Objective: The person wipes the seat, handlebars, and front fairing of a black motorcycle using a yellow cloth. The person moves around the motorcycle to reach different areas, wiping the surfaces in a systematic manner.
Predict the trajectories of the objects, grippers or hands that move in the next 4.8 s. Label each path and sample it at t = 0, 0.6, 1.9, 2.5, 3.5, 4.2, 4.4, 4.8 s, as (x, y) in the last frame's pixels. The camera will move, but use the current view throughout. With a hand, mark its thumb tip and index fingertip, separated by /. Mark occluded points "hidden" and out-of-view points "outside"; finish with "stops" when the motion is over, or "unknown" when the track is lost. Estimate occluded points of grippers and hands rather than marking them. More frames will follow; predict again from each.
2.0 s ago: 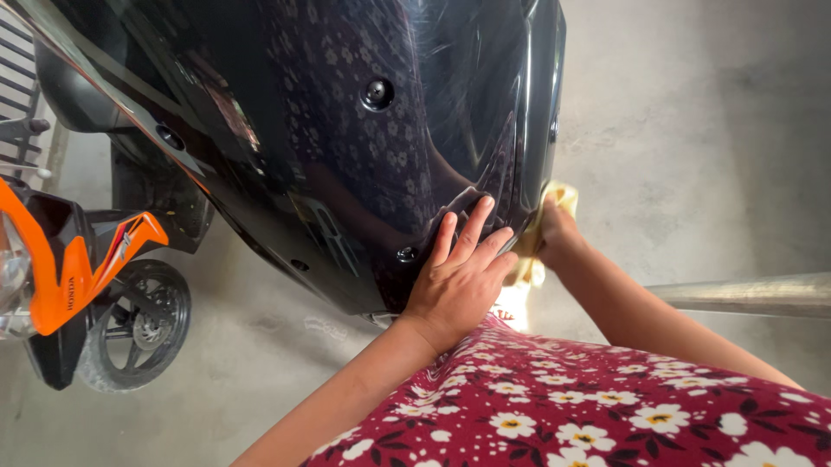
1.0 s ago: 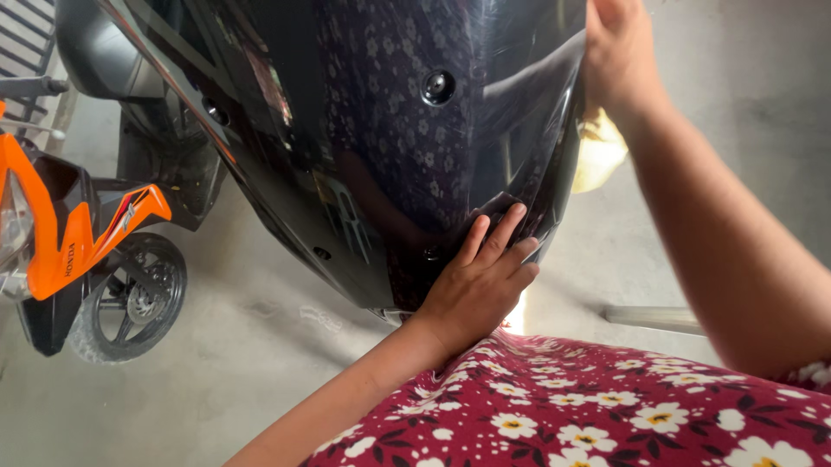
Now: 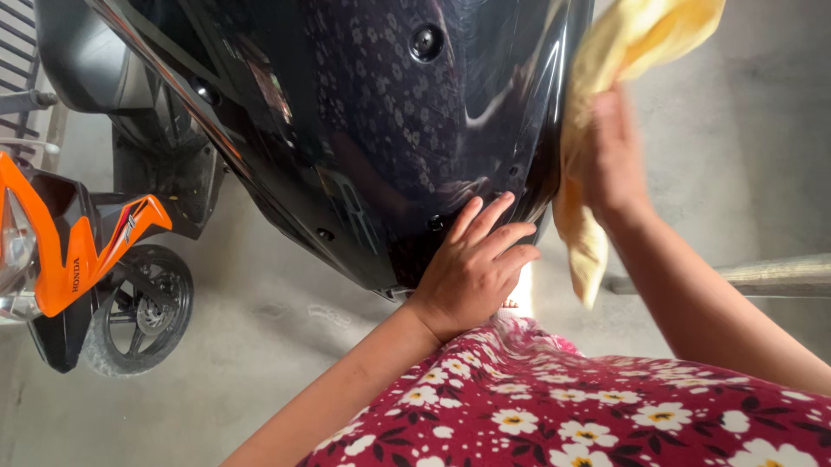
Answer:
yellow cloth: (600, 71) hidden (364, 203) (387, 122) (320, 177) (336, 225) (317, 281) (221, 280)
left hand: (521, 265)/(531, 255) (494, 281)/(504, 270) (303, 283)/(280, 250) (291, 289)/(265, 252) (309, 324)/(284, 282) (323, 305)/(328, 269) (325, 314)/(328, 274) (244, 263)/(255, 251)
right hand: (594, 105)/(600, 71) (518, 237)/(491, 238) (343, 267)/(330, 246) (269, 69)/(261, 47) (186, 145)/(194, 128) (273, 258)/(272, 252) (246, 289)/(240, 275) (206, 227)/(201, 196)

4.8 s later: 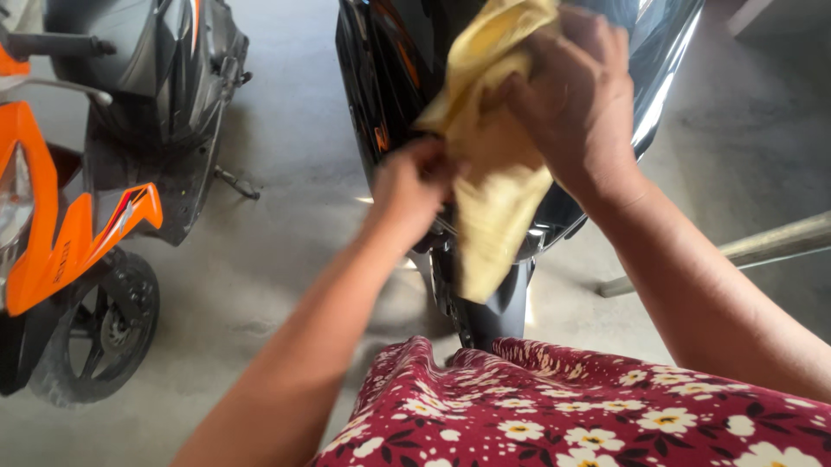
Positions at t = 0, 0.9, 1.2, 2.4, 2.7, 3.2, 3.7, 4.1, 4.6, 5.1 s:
yellow cloth: (493, 143) (400, 134) (421, 37) (396, 21) outside outside (418, 123) (426, 123) (451, 52) (461, 192)
left hand: (460, 156)/(458, 152) outside (378, 3)/(403, 18) (363, 4)/(400, 12) (369, 14)/(396, 22) outside/(398, 17) (360, 1)/(398, 17) (368, 17)/(405, 41) (386, 44)/(407, 41) (386, 49)/(409, 58)
right hand: (510, 82)/(528, 46) (403, 158)/(383, 133) outside (399, 76)/(364, 38) outside (403, 10)/outside (403, 169)/(377, 134) (418, 173)/(402, 140) (446, 138)/(432, 85) (459, 227)/(440, 194)

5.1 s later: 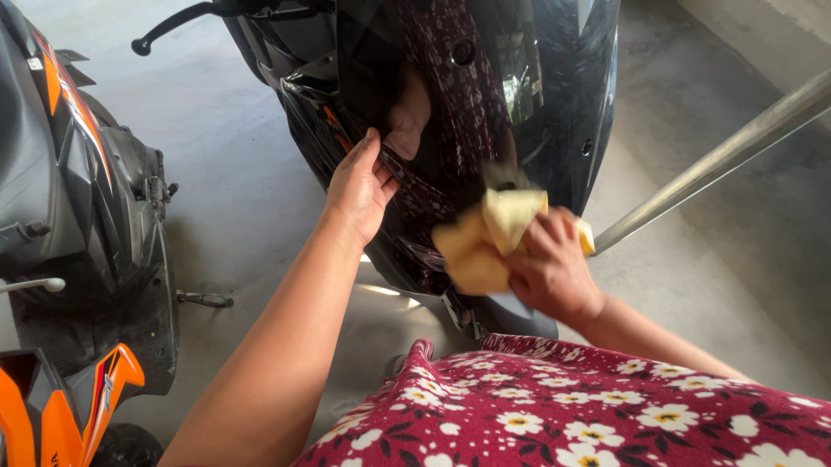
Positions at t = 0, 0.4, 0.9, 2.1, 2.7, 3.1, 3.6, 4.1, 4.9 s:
yellow cloth: (500, 233) (468, 132) (460, 100) (475, 40) (540, 233) (510, 174) (576, 117) (588, 139) (631, 86)
left hand: (371, 130)/(387, 127) (372, 134)/(392, 130) (375, 136)/(390, 131) (401, 153)/(402, 149) (401, 153)/(404, 150) (406, 158)/(406, 154) (407, 162)/(414, 179) stops
right hand: (509, 266)/(484, 244) (490, 201)/(454, 170) (476, 169)/(447, 124) (510, 40)/outside (555, 271)/(544, 236) (512, 229)/(503, 193) (564, 151)/(575, 104) (608, 148)/(612, 123) (626, 90)/(614, 79)

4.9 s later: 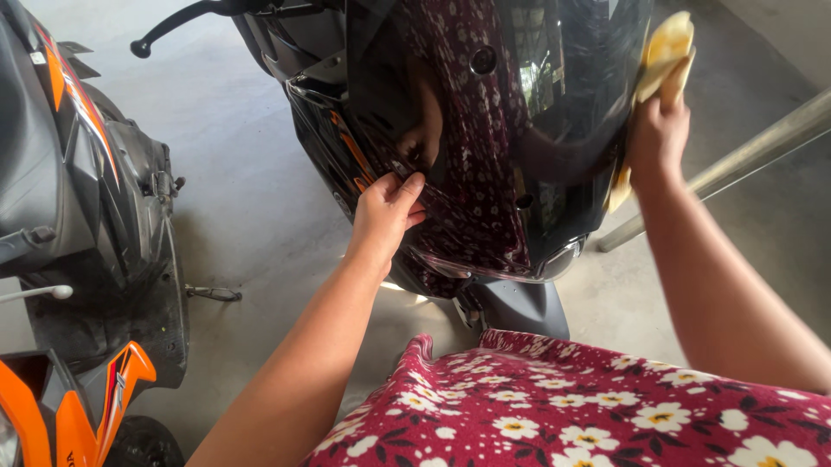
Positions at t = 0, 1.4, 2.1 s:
yellow cloth: (660, 84) (640, 144) (453, 251)
right hand: (654, 89)/(641, 76) (635, 139)/(619, 139) (497, 216)/(469, 214)

